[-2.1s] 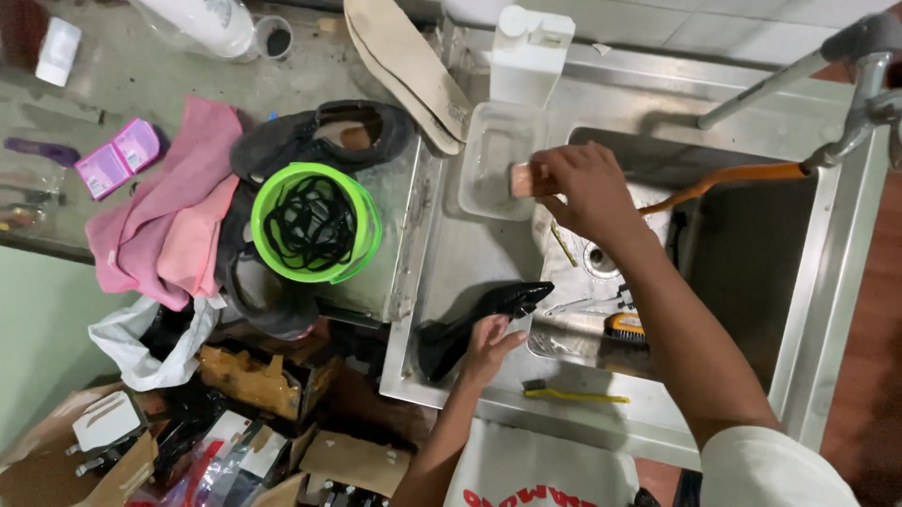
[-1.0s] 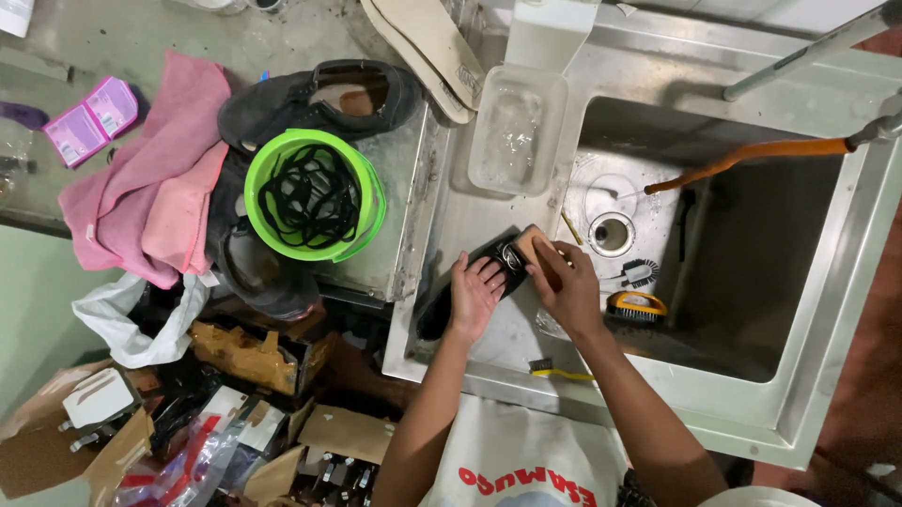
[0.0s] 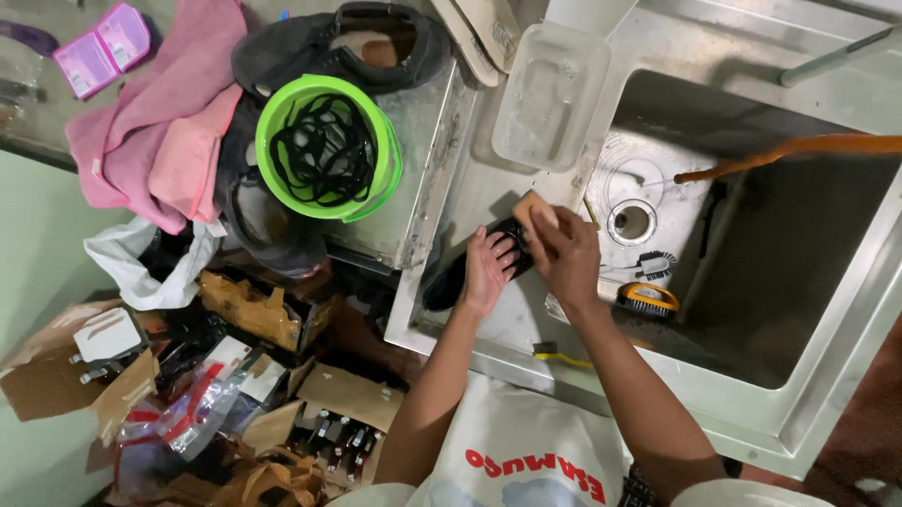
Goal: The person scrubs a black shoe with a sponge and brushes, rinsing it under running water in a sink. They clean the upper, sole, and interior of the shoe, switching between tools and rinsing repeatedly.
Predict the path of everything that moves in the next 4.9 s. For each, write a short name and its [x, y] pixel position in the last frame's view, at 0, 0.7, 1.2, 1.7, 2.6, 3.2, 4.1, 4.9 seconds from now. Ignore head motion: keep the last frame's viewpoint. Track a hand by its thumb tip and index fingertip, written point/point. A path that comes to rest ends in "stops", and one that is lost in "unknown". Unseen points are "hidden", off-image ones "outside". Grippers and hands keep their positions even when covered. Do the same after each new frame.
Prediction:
black heeled shoe with buckle: [475, 262] [481, 260] [482, 249] [486, 263] [503, 273] [501, 273] [502, 280] [517, 271]
wooden block scrub brush: [534, 214] [539, 242] [563, 248] [551, 256] [535, 265] [567, 244] [581, 227] [599, 228]
left hand: [480, 227]/[505, 231] [480, 226]/[500, 235] [495, 228]/[503, 229] [452, 313]/[454, 296] [492, 332]/[471, 319] [486, 329]/[464, 312] [475, 331]/[448, 323] [494, 323]/[492, 333]
right hand: [528, 240]/[533, 221] [535, 257]/[551, 234] [550, 271]/[572, 246] [550, 278]/[558, 241] [531, 291]/[532, 274] [549, 281]/[554, 261] [568, 263]/[568, 243] [595, 249]/[604, 230]

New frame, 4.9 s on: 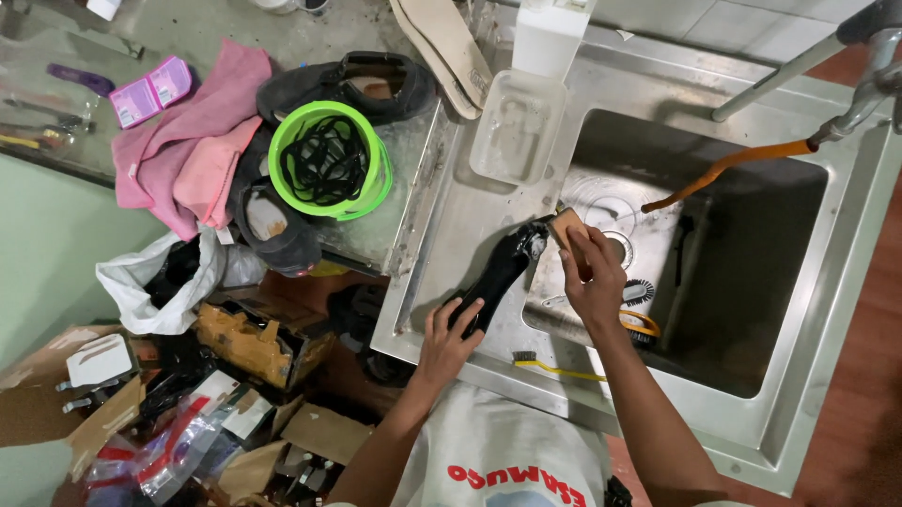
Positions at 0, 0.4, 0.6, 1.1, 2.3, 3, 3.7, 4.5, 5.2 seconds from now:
black heeled shoe with buckle: [498, 275] [499, 284] [499, 280] [498, 278] [501, 275] [490, 266] [484, 257] [503, 265] [540, 285]
wooden block scrub brush: [568, 230] [514, 269] [527, 238] [528, 223] [552, 209] [522, 248] [539, 228] [590, 281] [617, 283]
left hand: [477, 324]/[474, 332] [482, 328]/[481, 337] [483, 326]/[483, 337] [483, 325]/[481, 335] [482, 322]/[480, 333] [468, 312]/[460, 325] [462, 318]/[446, 317] [522, 352]/[527, 310] [525, 297]/[521, 290]
right hand: [566, 249]/[572, 231] [526, 277]/[519, 262] [525, 262]/[519, 248] [531, 258]/[527, 245] [548, 241]/[547, 214] [532, 271]/[524, 249] [523, 249]/[538, 228] [583, 287]/[604, 266] [606, 295]/[629, 268]

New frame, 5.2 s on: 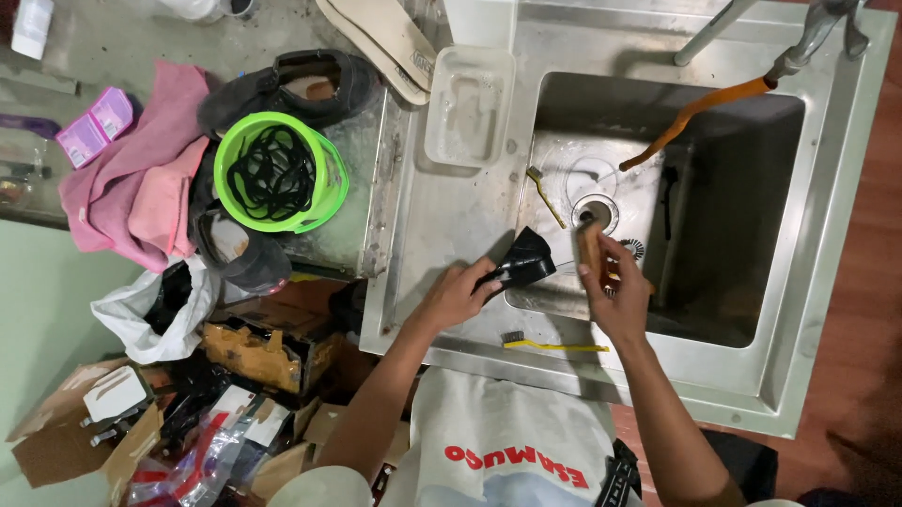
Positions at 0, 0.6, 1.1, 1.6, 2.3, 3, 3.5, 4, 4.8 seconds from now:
black heeled shoe with buckle: [513, 266] [518, 273] [514, 271] [512, 273] [504, 293] [506, 291] [485, 293] [467, 268] [431, 282]
wooden block scrub brush: [591, 253] [509, 293] [527, 288] [523, 296] [553, 259] [585, 271] [547, 299] [474, 337] [478, 321]
left hand: [498, 281]/[495, 275] [496, 305]/[501, 271] [499, 307]/[502, 264] [499, 306]/[500, 262] [502, 315]/[514, 284] [497, 315]/[506, 292] [506, 330]/[506, 281] [493, 349]/[484, 302] [444, 345]/[430, 304]
right hand: [581, 268]/[601, 236] [535, 294]/[520, 280] [547, 298]/[537, 280] [541, 306]/[530, 288] [556, 282]/[555, 255] [579, 293]/[586, 263] [541, 325]/[554, 292] [497, 343]/[490, 327] [473, 336]/[471, 310]

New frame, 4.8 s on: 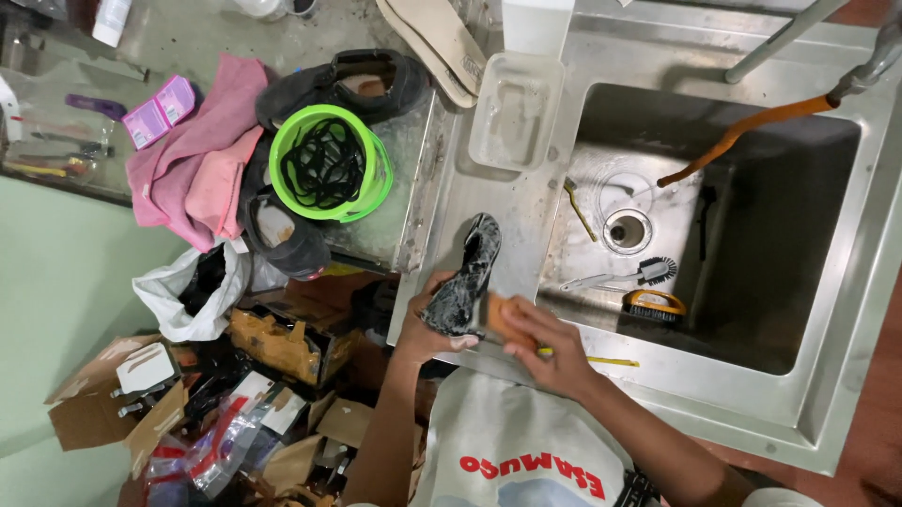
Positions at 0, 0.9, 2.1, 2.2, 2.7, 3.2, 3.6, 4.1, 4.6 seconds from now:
black heeled shoe with buckle: [465, 279] [470, 291] [451, 286] [452, 284] [454, 275] [482, 262] [454, 270] [451, 271] [445, 265]
wooden block scrub brush: [509, 320] [492, 267] [478, 319] [499, 275] [501, 289] [548, 263] [511, 262] [478, 274] [516, 239]
left hand: [473, 341]/[462, 300] [475, 361]/[470, 339] [454, 353]/[444, 312] [455, 352]/[442, 300] [464, 310]/[457, 279] [447, 291]/[464, 274] [407, 282]/[420, 261] [406, 299]/[415, 282] [396, 300]/[405, 288]
right hand: [503, 335]/[503, 309] [500, 294]/[494, 270] [484, 334]/[480, 315] [490, 307]/[488, 285] [494, 312]/[494, 278] [527, 291]/[541, 269] [504, 283]/[508, 262] [481, 287]/[484, 263] [499, 263]/[512, 243]

